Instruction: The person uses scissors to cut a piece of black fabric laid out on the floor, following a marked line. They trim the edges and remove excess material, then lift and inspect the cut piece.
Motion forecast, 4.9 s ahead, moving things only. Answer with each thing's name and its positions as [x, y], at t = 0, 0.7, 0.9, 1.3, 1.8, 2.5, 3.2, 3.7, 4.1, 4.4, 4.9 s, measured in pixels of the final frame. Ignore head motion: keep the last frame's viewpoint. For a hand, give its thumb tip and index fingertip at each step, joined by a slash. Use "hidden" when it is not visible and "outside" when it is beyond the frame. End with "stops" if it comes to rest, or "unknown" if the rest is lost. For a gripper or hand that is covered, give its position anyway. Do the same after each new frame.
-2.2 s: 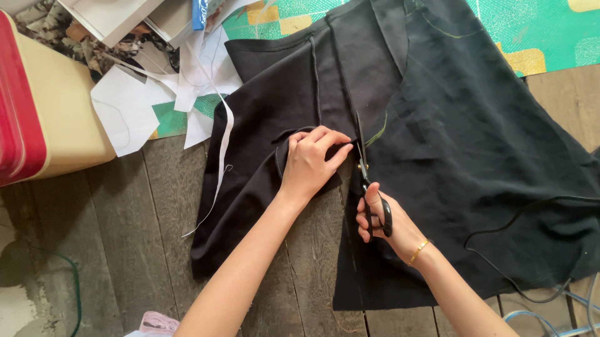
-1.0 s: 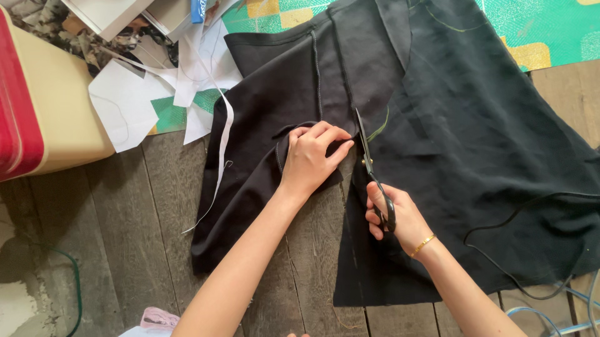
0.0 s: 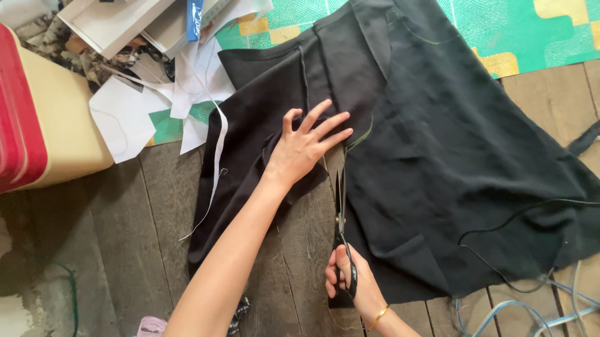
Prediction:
black-handled tailor's scissors: [340, 225] [334, 214] [330, 213] [329, 192] [321, 167] [326, 159] [328, 154] [337, 148] [341, 147] stops
smaller black fabric piece with seams: [275, 126] [271, 118] [268, 118] [273, 115] [276, 112] [281, 105] stops
left hand: [318, 142]/[349, 127] [334, 131]/[345, 120] [335, 118]/[337, 118] [336, 120]/[342, 118] [336, 119]/[343, 117] [340, 116]/[347, 112] stops
right hand: [342, 246]/[331, 264] [336, 231]/[323, 253] [333, 230]/[318, 252] [337, 208]/[310, 229] [330, 174]/[299, 192] [334, 169]/[301, 187] [328, 164]/[300, 181] [343, 158]/[313, 174] [341, 156]/[314, 175] [349, 152]/[319, 171] [351, 156]/[317, 174]

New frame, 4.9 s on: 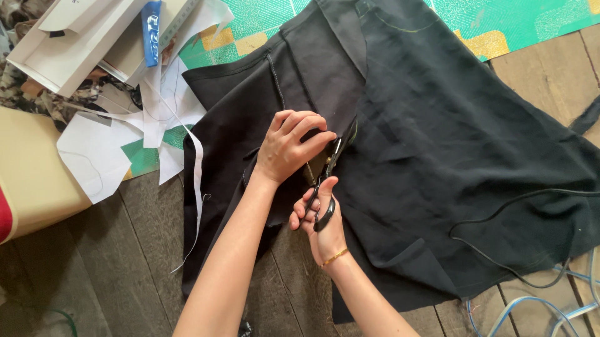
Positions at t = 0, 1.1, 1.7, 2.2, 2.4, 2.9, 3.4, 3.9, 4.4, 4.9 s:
black-handled tailor's scissors: [329, 168] [342, 153] [347, 147] [350, 137] [349, 143] [346, 166] [349, 146] [349, 135] [355, 130] [362, 123]
left hand: [324, 140]/[331, 135] [324, 139]/[327, 135] [323, 138]/[327, 135] [323, 138]/[329, 128] [319, 133]/[331, 114] [314, 123]/[321, 114] [315, 124]/[320, 118] stops
right hand: [339, 180]/[309, 200] [343, 163]/[324, 187] [349, 157]/[334, 181] [356, 146]/[337, 173] [359, 153]/[337, 181] [357, 179]/[335, 204] [361, 156]/[337, 183] [355, 144]/[336, 172] [363, 139]/[343, 168] [364, 129]/[356, 160]

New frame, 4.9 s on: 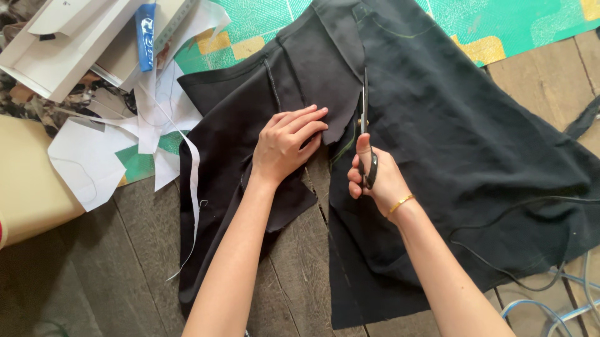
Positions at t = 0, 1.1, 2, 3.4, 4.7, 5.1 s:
black-handled tailor's scissors: [364, 127] [373, 99] [375, 78] [371, 43] [359, 11] outside
smaller black fabric piece with seams: [255, 136] [254, 135] [254, 138] [253, 139] [252, 140] [241, 136]
left hand: [319, 132]/[321, 126] [317, 133]/[320, 126] [315, 132]/[318, 127] [313, 129]/[316, 122] [312, 127]/[315, 120] [277, 105]/[276, 96]
right hand: [366, 133]/[358, 164] [377, 100]/[376, 139] [383, 73]/[383, 118] [369, 43]/[385, 80] [353, 21]/[381, 45] outside/[417, 22]

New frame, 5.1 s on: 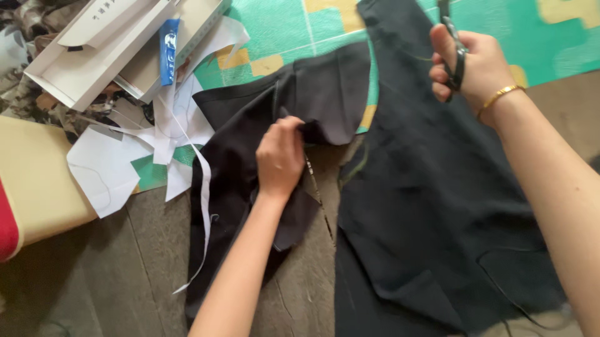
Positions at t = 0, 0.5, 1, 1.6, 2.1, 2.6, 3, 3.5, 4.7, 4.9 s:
black-handled tailor's scissors: [448, 26] outside outside outside outside outside outside [585, 144] outside outside
large black fabric panel with chalk marks: [439, 192] [439, 192] [439, 192] [439, 192] [439, 192] [439, 192] [439, 192] [451, 198] [454, 231] [478, 236]
smaller black fabric piece with seams: [258, 154] [228, 190] [249, 159] [137, 74] [159, 92] stops
left hand: [296, 129]/[296, 121] [208, 138]/[203, 130] [178, 97]/[175, 91] outside [324, 169]/[323, 161] [367, 134]/[363, 131] [414, 52]/[419, 49] [472, 34]/[489, 20] [427, 136]/[429, 124] [462, 197]/[463, 179]
right hand: [435, 26]/[436, 58] outside outside outside outside outside outside [593, 182]/outside outside outside

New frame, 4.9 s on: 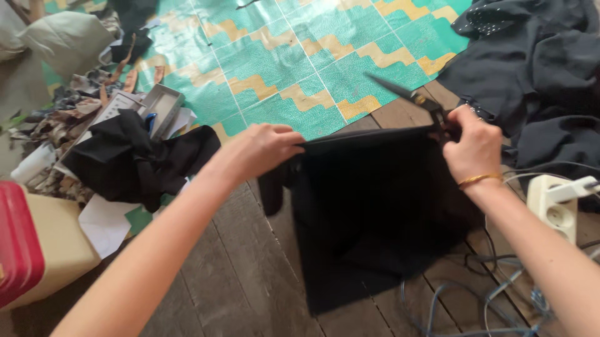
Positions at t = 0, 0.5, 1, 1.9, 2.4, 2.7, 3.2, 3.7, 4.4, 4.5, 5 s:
black-handled tailor's scissors: [422, 101] outside [280, 116] [456, 157] [446, 176] [448, 183] [443, 191] [443, 192] [400, 247] [396, 255] [377, 262]
large black fabric panel with chalk marks: [380, 206] [521, 123] [342, 156] [337, 151] [334, 161] stops
left hand: [303, 151]/[301, 142] [422, 188]/[417, 173] [294, 205]/[288, 203] [303, 284]/[306, 268] [327, 299]/[330, 276] [318, 302]/[323, 287] [309, 291]/[312, 283] [305, 295]/[306, 286] [307, 277]/[305, 274] [298, 251]/[289, 244] [294, 238]/[282, 230]
right hand: [442, 129]/[450, 120] [516, 44]/[532, 26] [308, 116]/[305, 98] [449, 187]/[469, 184] [443, 205]/[454, 205] [444, 212]/[455, 213] [441, 219]/[455, 217] [440, 220]/[456, 217] [437, 264]/[426, 252] [432, 266]/[420, 256] [415, 265]/[403, 254]

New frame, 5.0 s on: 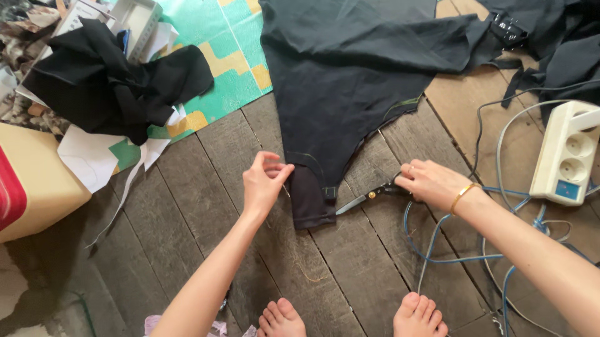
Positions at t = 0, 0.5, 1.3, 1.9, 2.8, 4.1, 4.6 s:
black-handled tailor's scissors: [376, 193] [377, 193] [380, 195] [389, 209] [385, 207] [382, 214] [369, 209]
large black fabric panel with chalk marks: [341, 75] [342, 76] [337, 81] [333, 89] [322, 96] [318, 98] [315, 101]
left hand: [290, 167]/[276, 159] [281, 165]/[270, 159] [283, 182]/[268, 176] [297, 217]/[295, 205] [305, 226]/[311, 213] [307, 224]/[308, 213] [312, 228]/[313, 219]
right hand: [416, 195]/[405, 184] [417, 190]/[402, 182] [421, 190]/[402, 182] [424, 210]/[410, 197] [403, 227]/[424, 217] [402, 231]/[416, 229] [385, 223]/[407, 216]

